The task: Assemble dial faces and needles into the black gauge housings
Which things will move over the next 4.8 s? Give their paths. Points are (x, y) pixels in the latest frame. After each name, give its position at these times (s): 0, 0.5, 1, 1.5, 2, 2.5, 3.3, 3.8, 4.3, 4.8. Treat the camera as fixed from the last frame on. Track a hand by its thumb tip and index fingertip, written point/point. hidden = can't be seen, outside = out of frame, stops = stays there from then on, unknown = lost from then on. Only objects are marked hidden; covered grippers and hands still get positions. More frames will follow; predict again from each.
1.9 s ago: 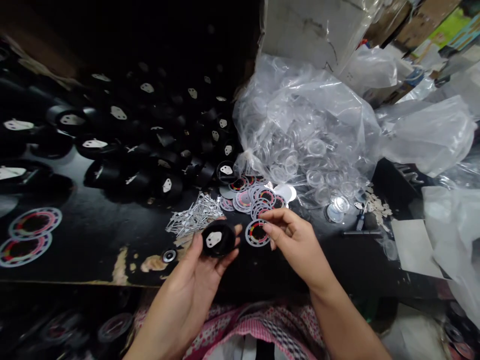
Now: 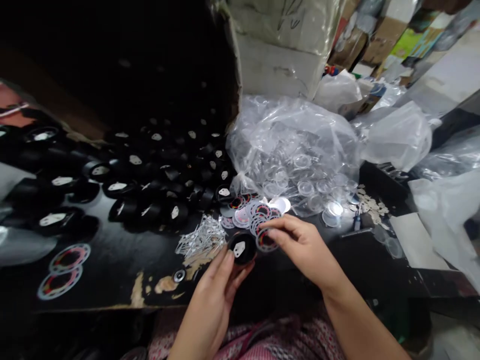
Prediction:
black gauge housing: (241, 249) (242, 252) (242, 260) (152, 289) (188, 270) (219, 253) (223, 259) (223, 264) (241, 260) (257, 257)
printed dial face: (267, 239) (246, 255) (243, 262) (152, 289) (188, 270) (220, 254) (225, 261) (224, 275) (242, 264) (256, 255)
silver gauge needle: hidden hidden hidden hidden hidden (228, 255) (226, 263) (226, 273) hidden hidden
left hand: (233, 248)/(242, 241) (238, 253)/(244, 239) (245, 263)/(248, 247) (151, 281)/(157, 272) (180, 268)/(188, 254) (213, 251)/(215, 238) (228, 261)/(226, 247) (230, 271)/(224, 254) unknown
right hand: (268, 228)/(259, 225) (250, 244)/(250, 243) (250, 253)/(249, 248) (204, 258)/(208, 258) (216, 259)/(219, 259) (229, 258)/(232, 265) (233, 260)/(237, 272) (234, 266)/(240, 281) (362, 218)/(353, 214) (263, 251)/(259, 272)

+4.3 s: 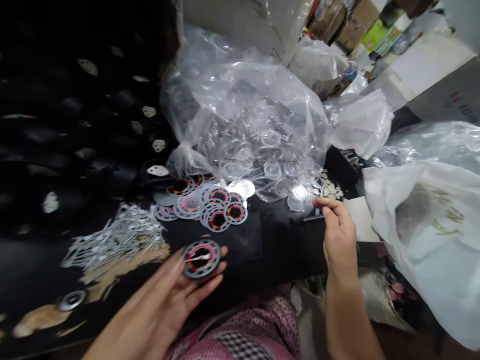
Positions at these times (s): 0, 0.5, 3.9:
black gauge housing: (182, 267) (207, 258) hidden
printed dial face: (183, 272) (207, 256) hidden
right hand: (329, 207)/(321, 203) (212, 259)/(202, 290) (277, 183)/(271, 173)

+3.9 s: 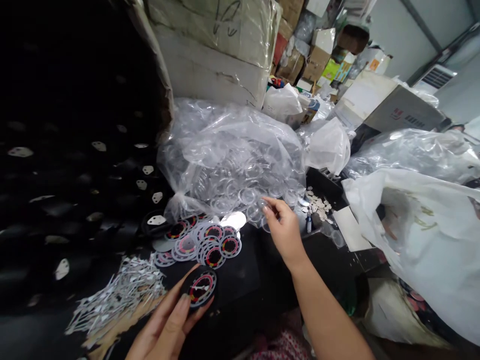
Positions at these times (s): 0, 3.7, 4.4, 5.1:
black gauge housing: hidden (139, 318) (167, 323) (185, 300)
printed dial face: hidden (223, 249) (225, 251) (181, 304)
right hand: (263, 211)/(258, 202) (150, 356)/(148, 290) (223, 253)/(217, 248) (191, 287)/(187, 289)

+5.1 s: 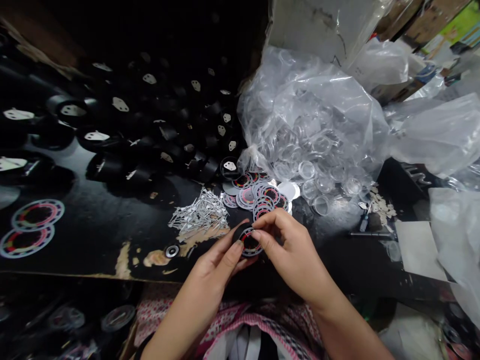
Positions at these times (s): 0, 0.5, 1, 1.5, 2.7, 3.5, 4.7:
black gauge housing: (247, 240) (231, 260) (178, 258) (191, 236) (232, 245) (251, 247) hidden
printed dial face: (251, 242) (232, 266) (172, 262) (188, 238) (234, 250) (256, 248) hidden
silver gauge needle: hidden hidden hidden (225, 244) (234, 252) (252, 248) hidden
left hand: (241, 240)/(248, 223) (234, 261)/(235, 242) (176, 254)/(183, 234) (197, 235)/(202, 219) (237, 250)/(232, 231) (254, 241)/(254, 238) unknown
right hand: (256, 232)/(254, 232) (245, 251)/(238, 243) (214, 236)/(220, 237) (228, 244)/(235, 249) (241, 250)/(255, 266) (390, 224)/(382, 218) (282, 246)/(280, 265)

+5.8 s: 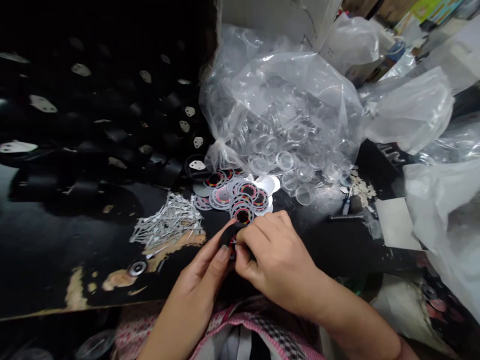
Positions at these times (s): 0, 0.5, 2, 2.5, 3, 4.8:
right hand: (237, 243)/(238, 247) (300, 196)/(300, 183) unknown

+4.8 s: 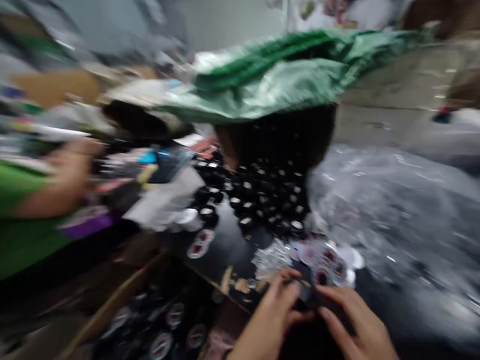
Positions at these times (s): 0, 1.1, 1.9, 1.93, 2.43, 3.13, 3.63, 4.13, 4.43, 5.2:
black gauge housing: (306, 294) (299, 286) (302, 280) (303, 281) (301, 290) (237, 293) (238, 284) (273, 274) (285, 281) (301, 282)
printed dial face: hidden (326, 279) (306, 283) (307, 284) (302, 295) (236, 295) (238, 285) (273, 275) (285, 282) (302, 286)
silver gauge needle: hidden hidden hidden hidden hidden hidden hidden (290, 278) (305, 284) (303, 287)
left hand: (294, 282)/(297, 278) (290, 271)/(299, 270) (299, 278)/(302, 270) (300, 279)/(302, 270) (303, 298)/(304, 279) (238, 290)/(238, 283) (241, 281)/(243, 271) (273, 273)/(278, 269) (285, 277)/(286, 267) (303, 285)/(302, 272)

